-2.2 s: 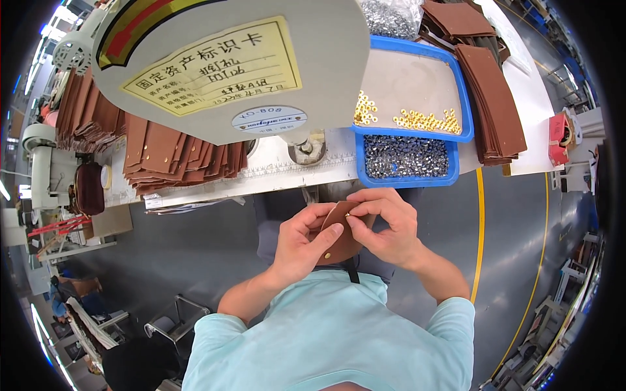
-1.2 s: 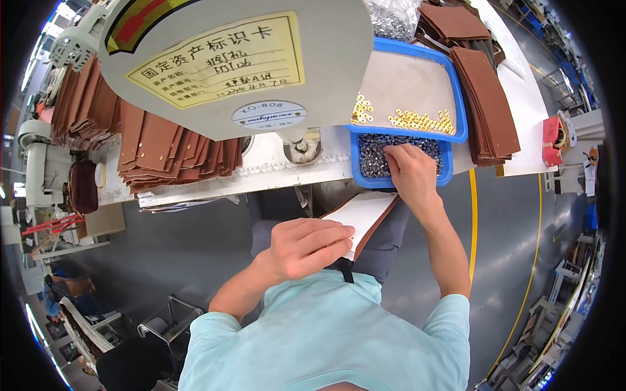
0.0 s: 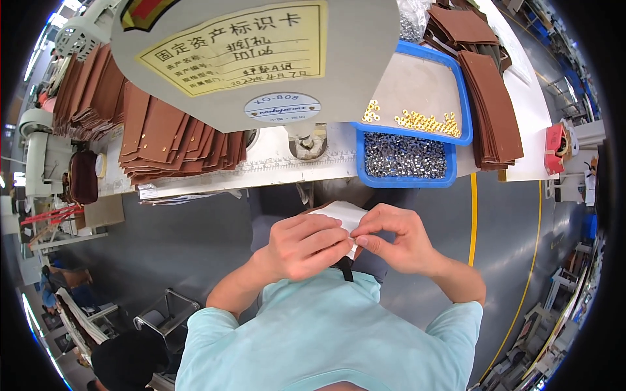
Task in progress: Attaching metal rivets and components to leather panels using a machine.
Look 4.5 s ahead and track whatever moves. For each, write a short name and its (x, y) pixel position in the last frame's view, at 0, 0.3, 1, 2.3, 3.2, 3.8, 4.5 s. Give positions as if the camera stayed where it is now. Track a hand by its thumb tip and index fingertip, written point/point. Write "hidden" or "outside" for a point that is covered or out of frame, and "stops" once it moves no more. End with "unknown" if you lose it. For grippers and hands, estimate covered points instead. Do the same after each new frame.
brown leather panel: (342, 219) (350, 217) (349, 246) (159, 133) stops
brown leather panel: (495, 104) (495, 104) (495, 104) (495, 104) (509, 105) (523, 189) (499, 207)
left hand: (342, 246)/(346, 240) (340, 241)/(346, 239) (364, 249)/(361, 221) (160, 111)/(164, 113) (314, 220)/(312, 215) (396, 164)/(407, 138) (392, 159)/(394, 141)
right hand: (359, 245)/(354, 238) (360, 242)/(354, 232) (369, 239)/(362, 233) (444, 185)/(447, 178) (511, 122)/(522, 111) (476, 207)/(469, 196) (461, 218)/(451, 219)

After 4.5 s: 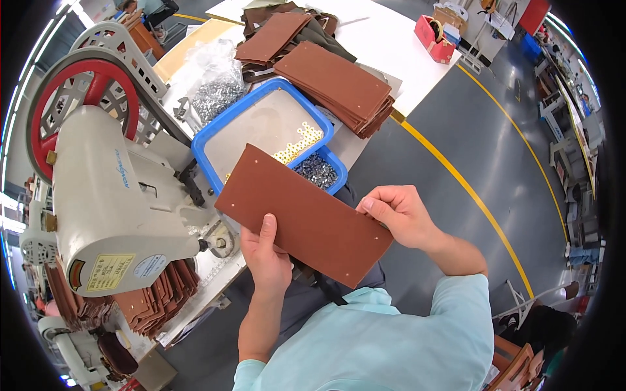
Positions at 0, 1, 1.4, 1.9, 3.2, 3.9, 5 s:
brown leather panel: (304, 215) (311, 221) (309, 222) (298, 229) (301, 268) (270, 288) (248, 280)
left hand: (267, 215)/(264, 198) (272, 231)/(266, 210) (273, 232)/(265, 210) (261, 224)/(251, 206) (281, 270)/(278, 257) (267, 289)/(257, 276) (271, 264)/(278, 254)
right hand: (362, 204)/(357, 211) (363, 219)/(359, 225) (364, 213)/(358, 222) (382, 199)/(380, 190) (295, 173)/(281, 162) (246, 182)/(239, 174) (282, 262)/(274, 254)

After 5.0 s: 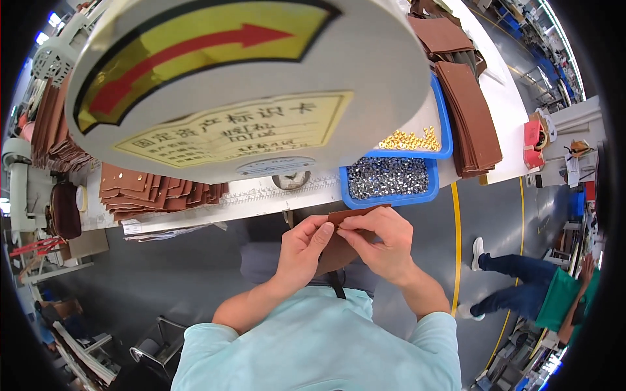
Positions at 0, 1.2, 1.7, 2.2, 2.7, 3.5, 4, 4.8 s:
brown leather panel: (340, 242) (343, 252) (330, 244) (330, 244) (348, 268) (342, 239) (318, 239) (322, 250)
left hand: (329, 226)/(337, 220) (342, 265)/(342, 264) (343, 268)/(349, 265) (339, 267)/(344, 263) (340, 267)/(344, 262) (328, 253)/(341, 230) (305, 239)/(302, 211) (326, 248)/(328, 235)
right hand: (343, 232)/(348, 222) (388, 179)/(387, 173) (361, 266)/(357, 261) (353, 265)/(350, 264) (350, 277)/(352, 260) (369, 161)/(375, 146) (376, 121)/(374, 119) (339, 236)/(340, 225)

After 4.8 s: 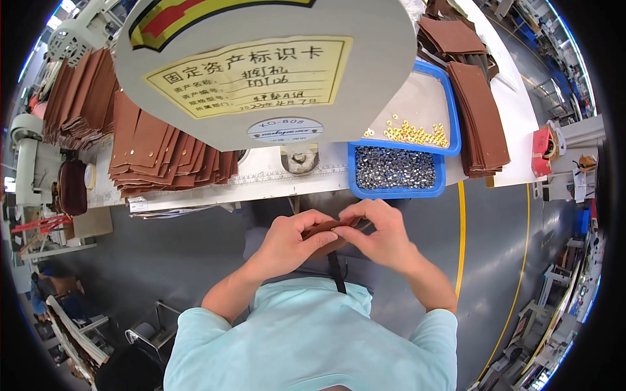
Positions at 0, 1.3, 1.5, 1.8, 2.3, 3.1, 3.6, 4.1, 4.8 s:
brown leather panel: (328, 237) (338, 228) (338, 229) (336, 227) (340, 236) (337, 262) (349, 230) (327, 224) (338, 240)
left hand: (332, 235)/(335, 223) (337, 254)/(339, 253) (334, 257)/(338, 254) (332, 255)/(337, 252) (331, 251)/(336, 251) (347, 273)/(351, 245) (318, 239)/(325, 231) (260, 223)/(252, 212) (332, 225)/(327, 208)
right hand: (345, 224)/(347, 213) (352, 251)/(348, 249) (349, 252)/(346, 250) (347, 251)/(345, 249) (350, 263)/(347, 245) (344, 268)/(350, 253) (395, 170)/(399, 155) (403, 234)/(399, 210) (396, 121)/(397, 112)

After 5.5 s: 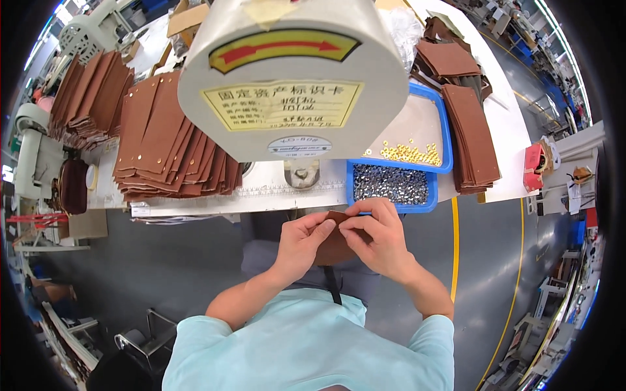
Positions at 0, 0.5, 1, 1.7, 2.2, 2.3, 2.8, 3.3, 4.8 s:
brown leather panel: (335, 243) (335, 244) (341, 249) (346, 252) (332, 248) (331, 246) (342, 257) (347, 255) (340, 235)
left hand: (330, 221)/(340, 214) (333, 232)/(345, 223) (332, 243)/(338, 235) (336, 262)/(343, 260) (341, 272)/(342, 263) (341, 270)/(342, 261) (339, 264)/(343, 253) (337, 257)/(340, 246) (329, 241)/(340, 214)
right hand: (350, 229)/(349, 223) (343, 236)/(347, 230) (358, 227)/(358, 215) (387, 206)/(386, 203) (357, 260)/(353, 251) (357, 259)/(351, 250) (358, 264)/(353, 251) (346, 260)/(344, 246) (417, 148)/(420, 139)

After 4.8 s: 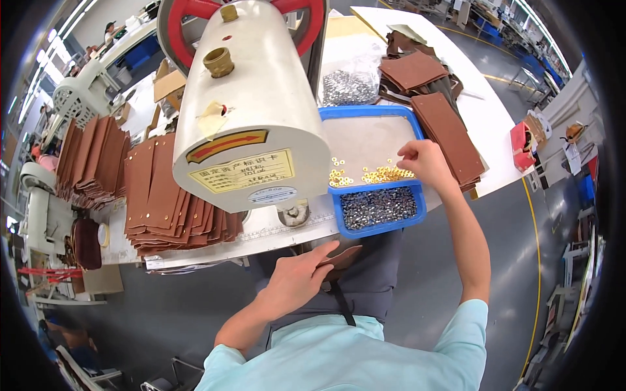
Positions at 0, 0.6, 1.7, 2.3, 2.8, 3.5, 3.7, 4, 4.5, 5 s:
brown leather panel: (338, 261) (332, 269) (343, 255) (333, 268) (331, 279) hidden hidden hidden hidden (335, 290)
left hand: (329, 268)/(335, 242) (315, 261)/(326, 240) (327, 273)/(334, 263) (330, 290)/(331, 288) (334, 299)/(335, 296) (338, 290)/(325, 293) (337, 294)/(327, 294) (340, 301)/(337, 297) (333, 289)/(323, 290) (329, 294)/(326, 290)
right hand: (398, 165)/(399, 156) (389, 163)/(388, 159) (370, 218)/(366, 209) (350, 274)/(346, 272) (350, 296)/(344, 292) (348, 277)/(341, 274) (344, 280)/(337, 277) (346, 283)/(341, 281) (337, 280)/(335, 279) (335, 295)/(332, 283)

